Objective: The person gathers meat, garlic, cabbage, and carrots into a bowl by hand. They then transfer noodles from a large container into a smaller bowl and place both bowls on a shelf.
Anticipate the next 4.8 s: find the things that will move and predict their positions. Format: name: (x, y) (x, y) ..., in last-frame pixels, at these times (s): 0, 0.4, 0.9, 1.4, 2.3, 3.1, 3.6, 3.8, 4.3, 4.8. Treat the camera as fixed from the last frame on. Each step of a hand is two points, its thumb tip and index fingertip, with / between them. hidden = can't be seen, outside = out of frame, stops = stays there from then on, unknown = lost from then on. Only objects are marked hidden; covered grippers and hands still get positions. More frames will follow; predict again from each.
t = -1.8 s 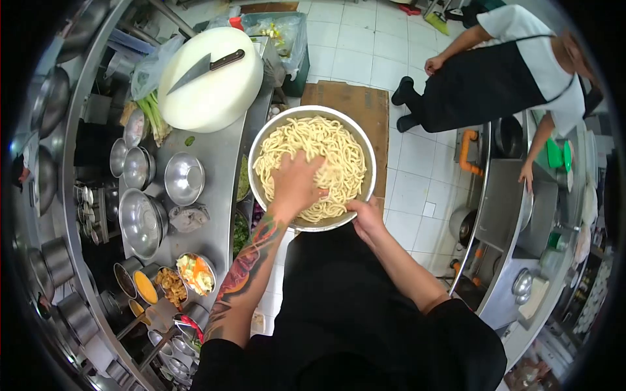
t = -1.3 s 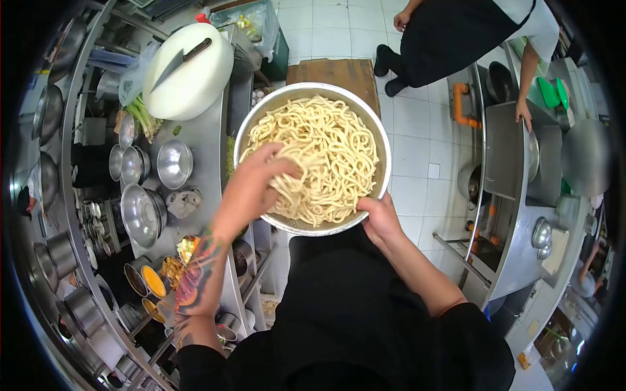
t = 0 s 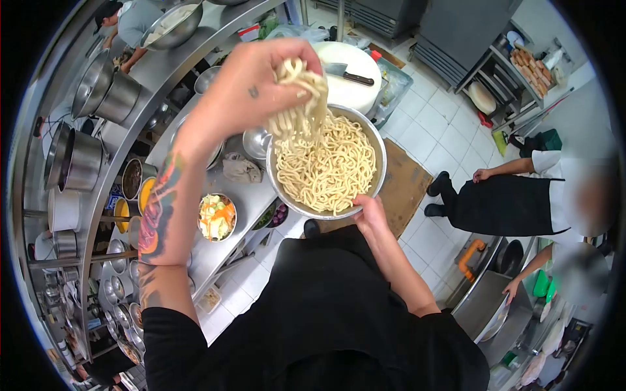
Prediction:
large steel bowl of noodles: (327, 162) (322, 157) (330, 162) (332, 162) (365, 178) (340, 153) (333, 144) stops
handful of thick noodles: (299, 100) (254, 64) (252, 123) (243, 121) (267, 135) (267, 135) (267, 135) (267, 135) (272, 140) (287, 174)
small steel bowl: (257, 143) (257, 143) (257, 143) (257, 143) (257, 143) (257, 143) (257, 143) (257, 143) (277, 142) (292, 175)
left hand: (303, 89)/(311, 75) (258, 49)/(263, 36) (252, 114)/(254, 107) (222, 106)/(233, 97) (264, 152)/(269, 152) (274, 168)/(276, 171) (275, 202)/(282, 199) (271, 231)/(276, 227) (264, 210)/(267, 206) (247, 209)/(245, 200)
right hand: (355, 197)/(356, 181) (356, 188)/(354, 173) (360, 192)/(361, 179) (360, 196)/(360, 184) (384, 204)/(384, 194) (338, 153)/(337, 151) (336, 157)/(332, 159) (325, 161)/(321, 163) (291, 147)/(289, 143) (304, 183)/(304, 174)

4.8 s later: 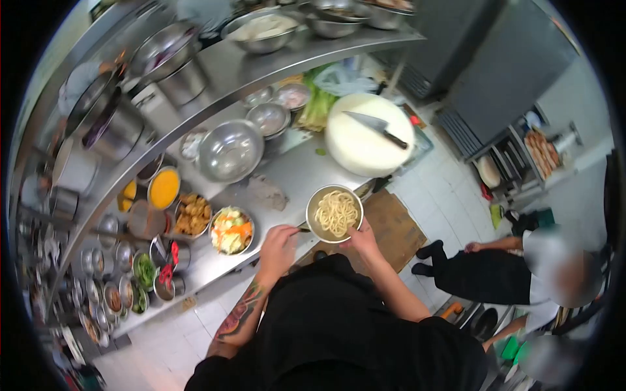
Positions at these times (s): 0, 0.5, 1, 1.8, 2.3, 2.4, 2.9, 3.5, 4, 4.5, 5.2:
handful of thick noodles: (336, 212) (228, 221) (227, 229) (230, 229) (230, 229) (230, 229) (230, 229) (230, 229) (232, 233) (236, 238) (229, 271)
small steel bowl: (335, 213) (214, 217) (273, 200) (188, 311) (112, 328) (104, 323) (69, 305) hidden hidden hidden (75, 310)
steel bowl with cabbage and carrots: (232, 231) (232, 231) (232, 231) (232, 231) (232, 231) (232, 231) (232, 231) (232, 231) (231, 234) (235, 239) (231, 273)
left hand: (294, 236)/(293, 227) (243, 224)/(236, 213) (239, 232)/(233, 221) (192, 316)/(194, 311) (120, 338)/(118, 333) (109, 334)/(108, 330) (68, 304)/(72, 299) (127, 329)/(135, 319) (161, 326)/(167, 314) (188, 323)/(192, 317) (213, 364)/(216, 363)
right hand: (347, 224)/(346, 215) (239, 212)/(227, 195) (292, 214)/(299, 195) (220, 321)/(210, 297) (188, 320)/(185, 312) (193, 326)/(192, 318) (235, 330)/(239, 323) (256, 272)/(258, 272) (247, 245)/(252, 244) (250, 249)/(255, 250) (251, 281)/(252, 278)

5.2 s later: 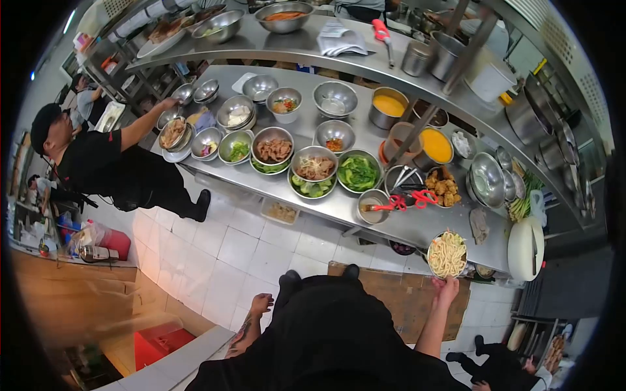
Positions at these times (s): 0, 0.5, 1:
handful of thick noodles: (448, 253) (418, 256) (440, 239)
steel bowl with cabbage and carrots: (447, 255) (418, 257) (439, 241)
left hand: (269, 292)/(271, 293) (233, 274)/(234, 274) (259, 278)/(260, 279)
right hand: (448, 272)/(448, 271) (423, 274)/(422, 275) (442, 258)/(442, 258)

